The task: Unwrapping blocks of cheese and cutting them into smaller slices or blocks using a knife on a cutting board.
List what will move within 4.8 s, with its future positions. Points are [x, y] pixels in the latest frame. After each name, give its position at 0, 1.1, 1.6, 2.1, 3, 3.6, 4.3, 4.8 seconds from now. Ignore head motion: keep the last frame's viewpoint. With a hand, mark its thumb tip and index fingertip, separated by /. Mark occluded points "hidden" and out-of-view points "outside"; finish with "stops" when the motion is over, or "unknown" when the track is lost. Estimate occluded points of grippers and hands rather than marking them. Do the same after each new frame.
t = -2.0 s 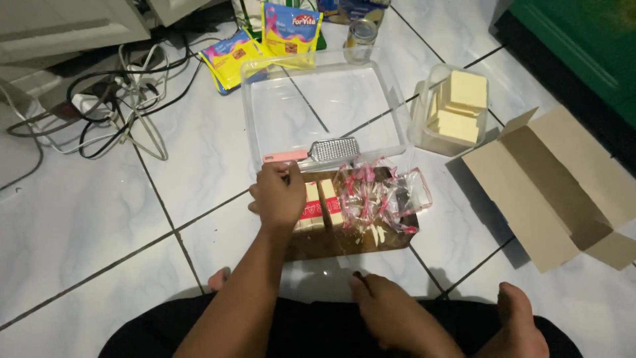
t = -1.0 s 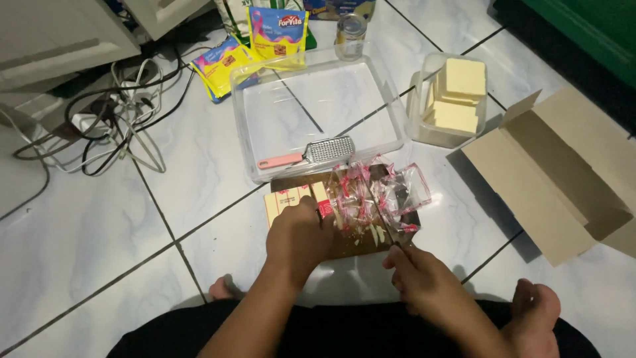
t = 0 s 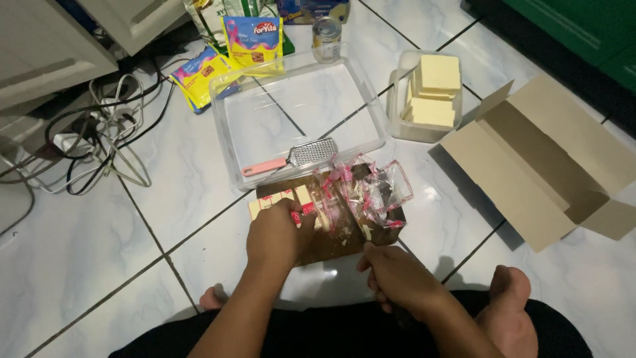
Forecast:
kitchen knife with black handle: [365, 239] [345, 250] [352, 243] [321, 250] [324, 239] [319, 250] [318, 247] [317, 244]
cheese block with red label: [272, 206] [292, 215] [292, 215] [281, 216] [277, 217] [280, 218] [284, 216] [285, 216]
square cheese slice: [307, 204] [313, 206] [313, 206] [309, 209] [327, 202] [327, 208] stops
left hand: [313, 214]/[300, 211] [318, 231]/[311, 181] [314, 232]/[310, 180] [295, 250]/[268, 176] [296, 236]/[289, 206] [299, 235]/[293, 201] [299, 242]/[281, 196] [298, 241]/[282, 197]
right hand: [366, 243]/[363, 272] [351, 263]/[351, 286] [358, 255]/[353, 283] [326, 266]/[321, 288] [328, 248]/[319, 270] [325, 257]/[318, 280] [320, 248]/[320, 268] [319, 255]/[326, 250]

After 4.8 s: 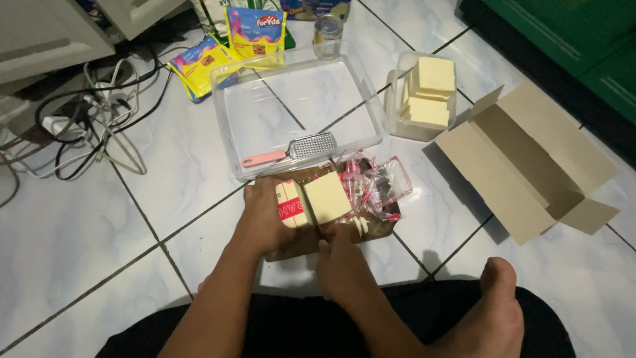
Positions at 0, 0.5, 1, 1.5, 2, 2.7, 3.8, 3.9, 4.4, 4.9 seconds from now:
kitchen knife with black handle: [320, 233] [318, 229] [321, 236] [335, 261] [346, 263] [390, 270] [358, 209] [358, 206] [358, 186] [358, 186]
left hand: [300, 230]/[285, 187] [311, 228]/[288, 184] [310, 229]/[288, 183] [315, 232]/[288, 183] [305, 229]/[289, 183] [302, 231]/[284, 178] [309, 243]/[273, 178] [308, 244]/[271, 179] [310, 243]/[272, 179] [313, 233]/[280, 173]
right hand: [322, 243]/[328, 239] [333, 256]/[329, 231] [325, 268]/[335, 235] [345, 299]/[344, 265] [356, 307]/[349, 270] [420, 311]/[419, 281] [376, 222]/[386, 211] [375, 222]/[385, 212] [342, 209]/[355, 207] [338, 206]/[346, 204]

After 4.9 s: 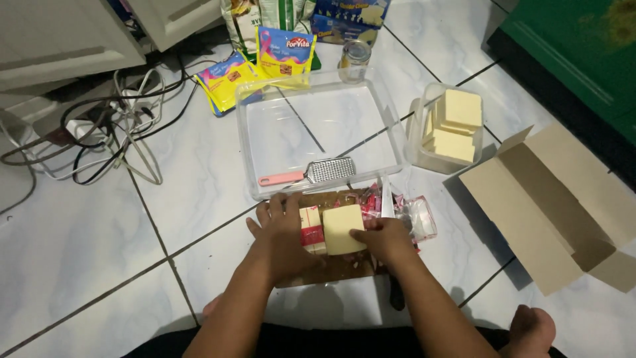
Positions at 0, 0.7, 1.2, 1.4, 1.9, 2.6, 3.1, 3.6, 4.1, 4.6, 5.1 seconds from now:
left hand: [328, 266]/[298, 199] [317, 266]/[296, 206] [304, 265]/[293, 213] [307, 268]/[293, 215] [305, 267]/[294, 215] [308, 269]/[295, 214] [307, 267]/[295, 217] [304, 270]/[295, 217] [309, 270]/[298, 214] [315, 270]/[297, 217] [318, 268]/[297, 213]
right hand: [353, 235]/[360, 233] [356, 233]/[362, 232] [357, 236]/[363, 234] [360, 237]/[365, 234] [361, 235]/[366, 236] [357, 233]/[364, 239] [352, 229]/[360, 235] [352, 224]/[362, 234] [339, 242]/[350, 237] [341, 235]/[372, 216] [345, 238]/[363, 213]

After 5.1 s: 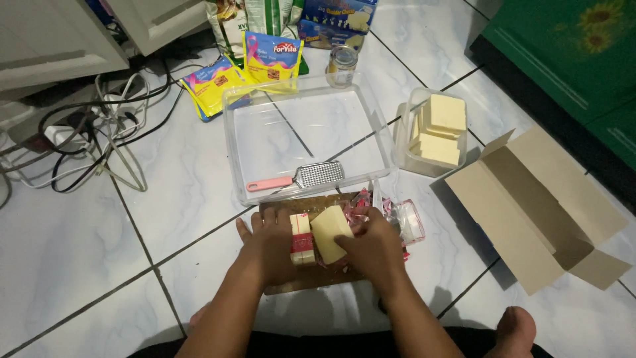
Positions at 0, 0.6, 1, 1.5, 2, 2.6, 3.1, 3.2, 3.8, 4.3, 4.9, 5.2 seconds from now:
square cheese slice: [332, 234] [368, 213] [457, 121] [430, 98] [417, 113] [403, 111] [397, 109] [396, 107] [393, 119] stops
small clear tub of cheese slices: [433, 133] [433, 133] [433, 133] [433, 133] [433, 129] [425, 127] [422, 124] [421, 122] [414, 123] [411, 124] [416, 129] [416, 129]
left hand: [307, 273]/[285, 218] [295, 268]/[285, 218] [299, 271]/[287, 216] [326, 264]/[296, 217] [322, 264]/[296, 218] [316, 261]/[297, 217] [318, 263]/[295, 215] [320, 265]/[296, 216] [323, 263]/[300, 223] [313, 259]/[303, 210] [313, 259]/[305, 207] [312, 265]/[310, 200]
right hand: [334, 242]/[351, 216] [382, 216]/[391, 208] [465, 124]/[479, 118] [432, 94]/[451, 92] [412, 117]/[422, 122] [401, 121]/[411, 110] [398, 114]/[403, 109] [400, 105]/[410, 99] [390, 137]/[440, 86] [386, 121]/[433, 85] [355, 227]/[369, 240] [363, 253]/[371, 246]

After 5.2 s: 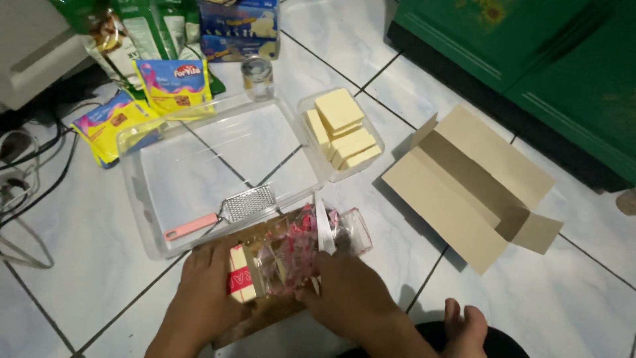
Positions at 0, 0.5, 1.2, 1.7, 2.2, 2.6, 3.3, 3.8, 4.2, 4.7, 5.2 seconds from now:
kitchen knife with black handle: [327, 248] [324, 255] [320, 266] [314, 276] [317, 307] [225, 336] [199, 330] [189, 339] [182, 342] [176, 341] [164, 343]
cheese block with red label: [240, 274] [239, 272] [237, 275] [236, 275] [224, 279] [212, 287] [217, 284] [220, 281] [219, 282] [228, 277] [232, 276]
left hand: [254, 307]/[241, 235] [244, 305]/[245, 233] [240, 306]/[228, 244] [237, 310]/[227, 242] [251, 316]/[231, 249] [228, 316]/[233, 273] [226, 308]/[231, 251] [230, 301]/[235, 253] [229, 298]/[235, 257] [232, 288]/[233, 260] [236, 299]/[229, 249]
right hand: [295, 291]/[307, 277] [334, 292]/[341, 299] [332, 287]/[338, 285] [331, 286]/[342, 283] [348, 333]/[355, 312] [287, 353]/[292, 298] outside/[264, 299] outside/[257, 302] outside/[254, 303] outside/[252, 302] outside/[251, 300]

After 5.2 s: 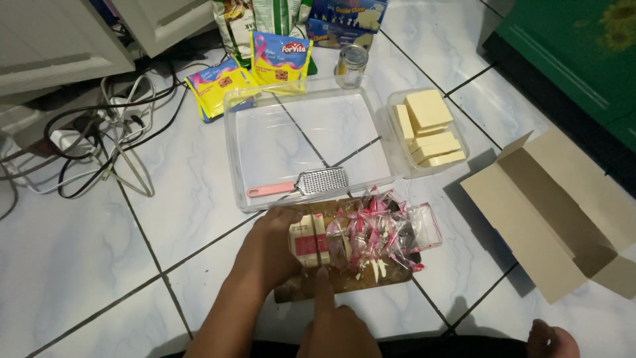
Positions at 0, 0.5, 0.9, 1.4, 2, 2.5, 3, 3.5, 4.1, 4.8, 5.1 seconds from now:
kitchen knife with black handle: [320, 264] [322, 266] [321, 267] [321, 269] [317, 262] [316, 254] [318, 268] [330, 270] [328, 258] [330, 247] [326, 245]
cheese block with red label: [308, 242] [308, 241] [308, 242] [306, 242] [305, 244] [302, 245] [301, 243] [306, 247] [317, 239] [322, 235] [321, 233]
left hand: [308, 263]/[309, 217] [307, 265]/[306, 216] [313, 262]/[309, 216] [310, 246]/[294, 249] [306, 244]/[290, 248] [303, 246]/[286, 246] [311, 255]/[308, 244] [324, 266]/[321, 242] [300, 213]/[301, 224] [316, 210]/[305, 218] [311, 213]/[303, 224]
right hand: [313, 322]/[326, 266] [313, 316]/[327, 263] [312, 323]/[327, 266] [310, 327]/[323, 272] [313, 311]/[310, 284] [307, 303]/[309, 273] [310, 307]/[318, 260] [325, 303]/[335, 259] [333, 304]/[333, 257] outside/[337, 305] [335, 349]/[335, 293]

